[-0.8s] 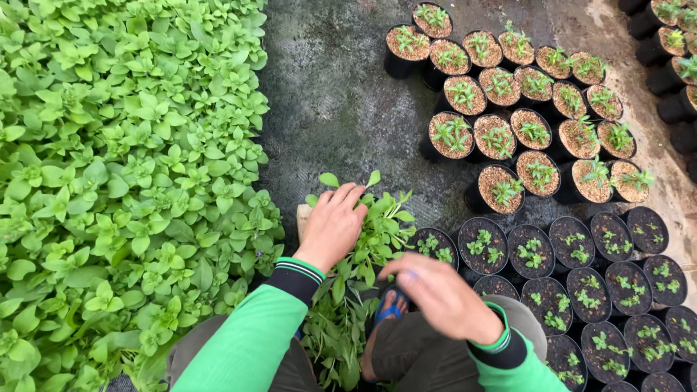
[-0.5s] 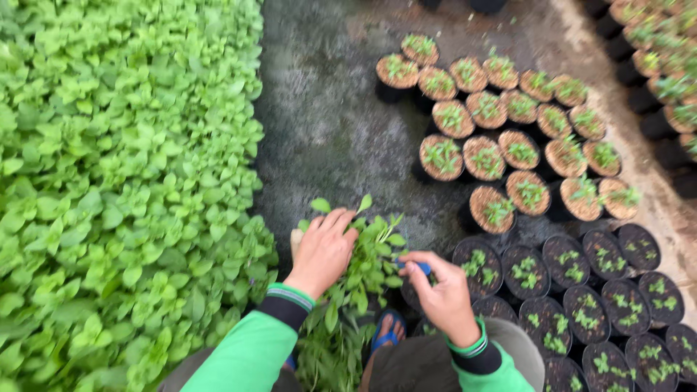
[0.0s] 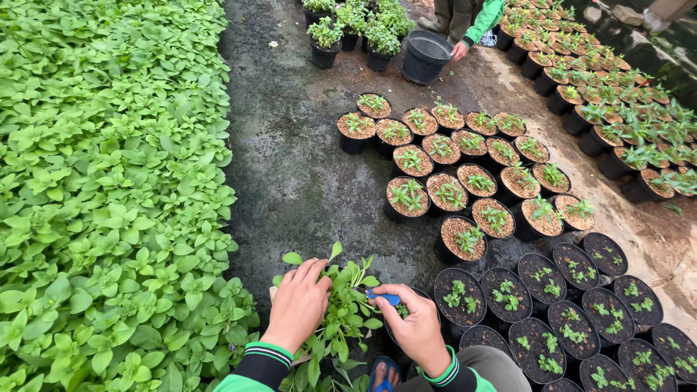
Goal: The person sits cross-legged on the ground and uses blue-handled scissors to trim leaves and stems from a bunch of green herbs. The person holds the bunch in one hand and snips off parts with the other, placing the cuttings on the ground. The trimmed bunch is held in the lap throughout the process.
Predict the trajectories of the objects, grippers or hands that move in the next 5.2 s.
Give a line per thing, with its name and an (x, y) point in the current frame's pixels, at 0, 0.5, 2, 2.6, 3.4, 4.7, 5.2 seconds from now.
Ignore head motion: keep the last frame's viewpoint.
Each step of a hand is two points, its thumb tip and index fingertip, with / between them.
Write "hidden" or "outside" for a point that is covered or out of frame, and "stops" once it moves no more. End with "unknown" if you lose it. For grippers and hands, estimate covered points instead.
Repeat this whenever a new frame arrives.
blue-handled scissors: (381, 296) (383, 297) (362, 304) (373, 289) hidden (350, 296) (349, 294)
left hand: (326, 293)/(325, 283) (324, 293)/(323, 283) (324, 285)/(324, 278) (334, 298)/(335, 295) (329, 313)/(339, 300) (321, 318)/(339, 303) (321, 318)/(339, 304)
right hand: (380, 300)/(378, 291) (383, 301)/(378, 291) (364, 304)/(355, 298) (374, 290)/(368, 284) (362, 294)/(356, 287) (361, 309)/(350, 298) (359, 308)/(348, 296)

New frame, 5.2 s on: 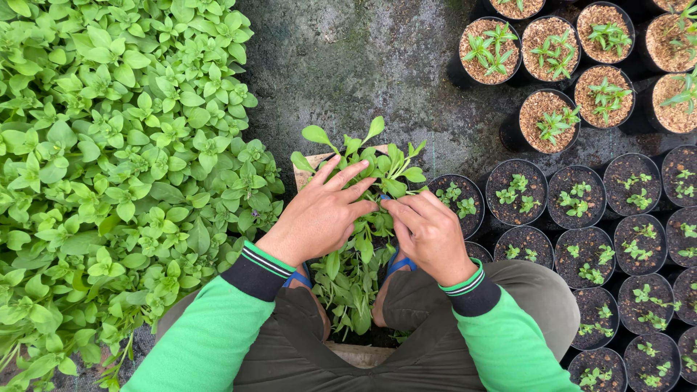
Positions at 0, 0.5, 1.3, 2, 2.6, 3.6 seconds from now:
blue-handled scissors: (387, 199) hidden hidden hidden (413, 209) (433, 207)
left hand: (350, 221)/(373, 206) (349, 219)/(371, 205) (340, 191)/(359, 157) (340, 166)/(351, 143) (348, 197)/(345, 180) (363, 242)/(343, 220)
right hand: (397, 217)/(385, 202) (399, 216)/(389, 204) (397, 218)/(390, 206) (399, 214)/(394, 204) (410, 213)/(411, 203) (435, 238)/(438, 204)

